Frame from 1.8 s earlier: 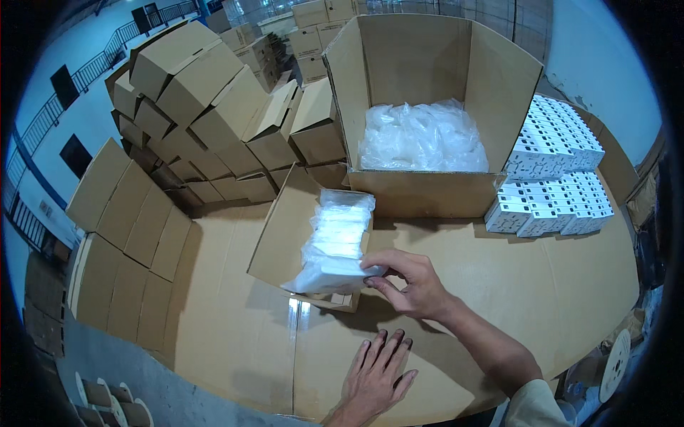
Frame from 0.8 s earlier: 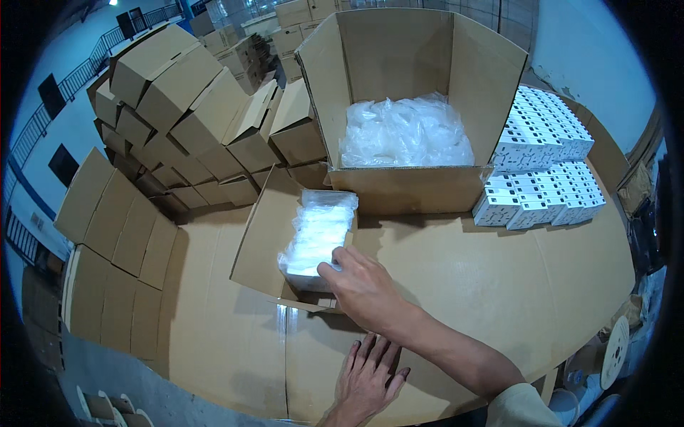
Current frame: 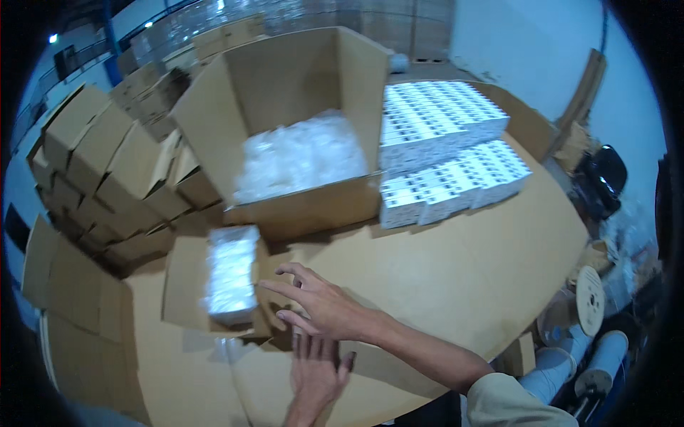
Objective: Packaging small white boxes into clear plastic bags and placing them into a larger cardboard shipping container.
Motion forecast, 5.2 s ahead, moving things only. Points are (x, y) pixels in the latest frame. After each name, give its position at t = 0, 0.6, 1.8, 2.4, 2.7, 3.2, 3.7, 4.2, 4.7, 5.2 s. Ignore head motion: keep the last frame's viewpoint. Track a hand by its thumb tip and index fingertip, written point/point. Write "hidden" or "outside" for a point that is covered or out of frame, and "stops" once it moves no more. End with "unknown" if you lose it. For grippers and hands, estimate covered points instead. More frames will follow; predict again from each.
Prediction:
small white box with logo: hidden hidden (463, 166) (361, 264) (343, 268) (345, 268) stops
left hand: (352, 356)/(332, 329) (344, 287)/(334, 261) (343, 288)/(335, 262) (323, 273)/(327, 266) (320, 271)/(323, 262) (328, 284)/(321, 265) (333, 292)/(319, 267) (311, 218)/(304, 205) (328, 141)/(329, 123) (337, 119)/(336, 117)
right hand: (285, 310)/(269, 281) (452, 184)/(460, 151) (470, 179)/(467, 163) (379, 273)/(371, 255) (366, 285)/(359, 270) (369, 275)/(374, 262) (375, 281)/(370, 257) (388, 274)/(378, 250) (381, 277)/(373, 255) (377, 279)/(370, 258)

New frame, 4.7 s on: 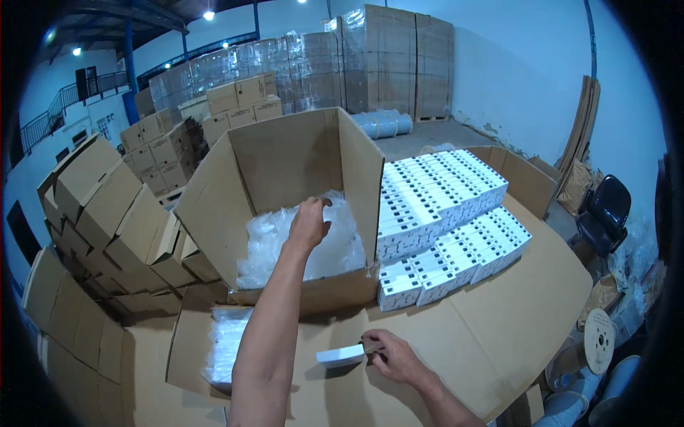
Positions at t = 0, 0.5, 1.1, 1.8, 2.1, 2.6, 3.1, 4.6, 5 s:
clear plastic bag: hidden (334, 202) (316, 172) (352, 391) (345, 384) (332, 387) (338, 385) (360, 394) (355, 394)
left hand: (327, 223)/(328, 206) (336, 202)/(335, 199) (306, 166)/(304, 168) (331, 378)/(330, 374) (324, 385)/(325, 375) (300, 373)/(304, 370) (333, 386)/(332, 384) (344, 387)/(339, 380) (320, 382)/(324, 382)
right hand: (376, 355)/(369, 335) (372, 356)/(366, 337) (378, 352)/(371, 334) (370, 380)/(369, 372) (366, 380)/(370, 377) (357, 394)/(364, 390) (365, 394)/(376, 390) (390, 365)/(386, 364) (383, 367)/(382, 371)

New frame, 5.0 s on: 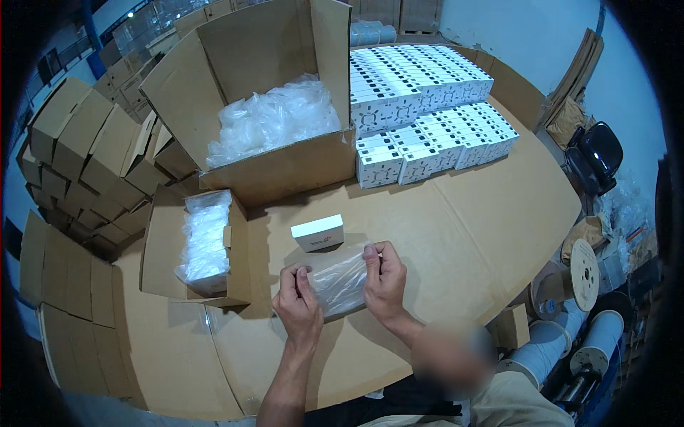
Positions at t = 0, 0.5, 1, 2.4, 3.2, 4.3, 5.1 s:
small white box with logo: (317, 234) (317, 234) (317, 234) (317, 234) (317, 234) (319, 233) (326, 204)
clear plastic bag: (338, 283) (335, 293) (335, 282) (331, 286) (326, 290) (324, 273) (324, 273)
left hand: (299, 268)/(304, 271) (332, 273)/(311, 264) (299, 269)/(304, 272) (330, 274)/(307, 265) (344, 287)/(319, 271) (339, 283)/(311, 262) (337, 285)/(310, 264)
right hand: (365, 248)/(365, 255) (340, 264)/(349, 264) (360, 247)/(356, 259) (350, 265)/(349, 256) (330, 281)/(326, 271) (342, 235)/(334, 218) (354, 215)/(366, 201)

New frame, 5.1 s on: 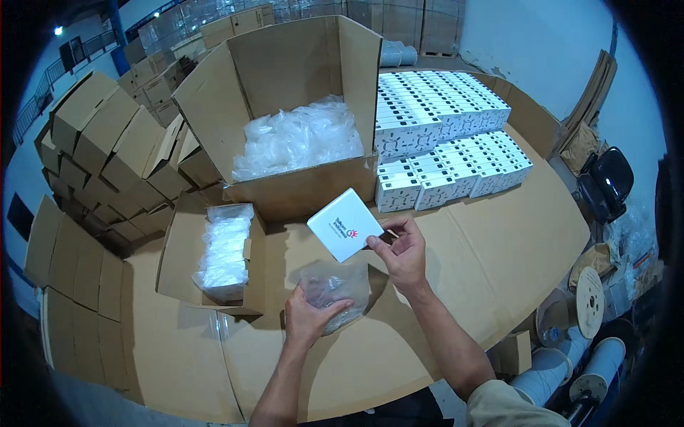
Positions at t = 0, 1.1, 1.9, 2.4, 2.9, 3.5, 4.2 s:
small white box with logo: (345, 225) (343, 271) (332, 277) (342, 296) (333, 282) (338, 286) (340, 284)
left hand: (348, 303)/(324, 281) (346, 295)/(327, 281) (325, 280)/(316, 277) (315, 278)/(316, 276) (305, 277)/(313, 265) (326, 283)/(325, 276) (314, 277)/(305, 285)
right hand: (371, 238)/(383, 226) (364, 255)/(369, 247) (351, 280)/(346, 271) (351, 268)/(345, 265) (353, 269)/(344, 260) (353, 280)/(347, 274) (355, 265)/(362, 267)

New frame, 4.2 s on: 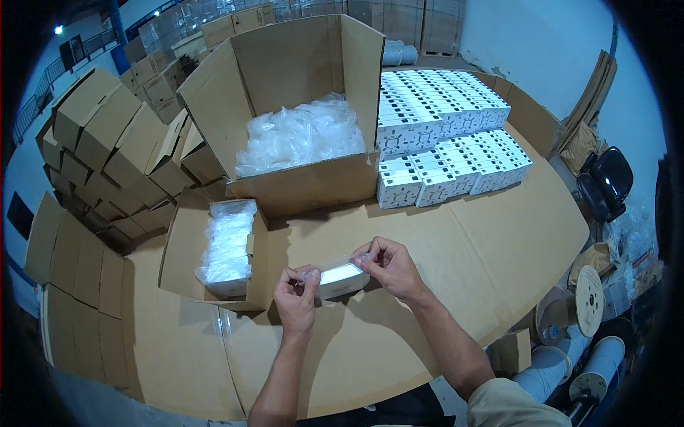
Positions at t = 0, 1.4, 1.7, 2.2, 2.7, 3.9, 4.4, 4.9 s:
small white box with logo: (342, 280) (345, 278) (344, 279) (337, 277) (337, 279) (223, 280) (222, 298) (228, 298)
clear plastic bag: (340, 276) (345, 278) (344, 279) (337, 277) (337, 279) (220, 280) (220, 297) (226, 297)
left hand: (316, 272)/(307, 280) (331, 284)/(330, 274) (332, 283)/(331, 270) (332, 280)/(322, 265) (334, 283)/(326, 271) (339, 365)/(318, 337) (339, 364)/(320, 345) (341, 360)/(324, 342)
right hand: (357, 260)/(364, 262) (351, 281)/(345, 263) (353, 283)/(346, 265) (352, 277)/(345, 260) (353, 280)/(346, 262) (251, 294)/(237, 275) (254, 316)/(234, 302) (264, 323)/(239, 301)

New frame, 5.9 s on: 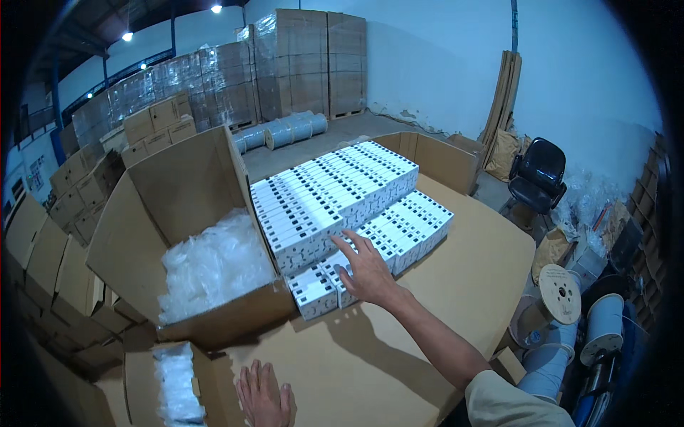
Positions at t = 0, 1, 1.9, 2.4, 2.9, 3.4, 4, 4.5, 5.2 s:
small white box with logo: hidden (332, 273) (270, 363) (277, 370) (279, 370) (275, 374) stops
clear plastic bag: hidden hidden hidden hidden hidden hidden hidden (255, 245) (223, 250)
left hand: (285, 386)/(267, 366) (285, 384)/(267, 364) (263, 373)/(253, 361) (270, 382)/(260, 369) (273, 385)/(261, 371) (244, 380)/(238, 367) (224, 256)/(225, 249) (258, 244)/(250, 236) (205, 251)/(192, 231)
right hand: (343, 270)/(335, 238) (348, 279)/(338, 263) (296, 370)/(291, 360) (301, 369)/(296, 350) (303, 372)/(294, 351) (321, 369)/(305, 353) (320, 367)/(306, 354) (318, 369)/(304, 357) (319, 355)/(308, 344)

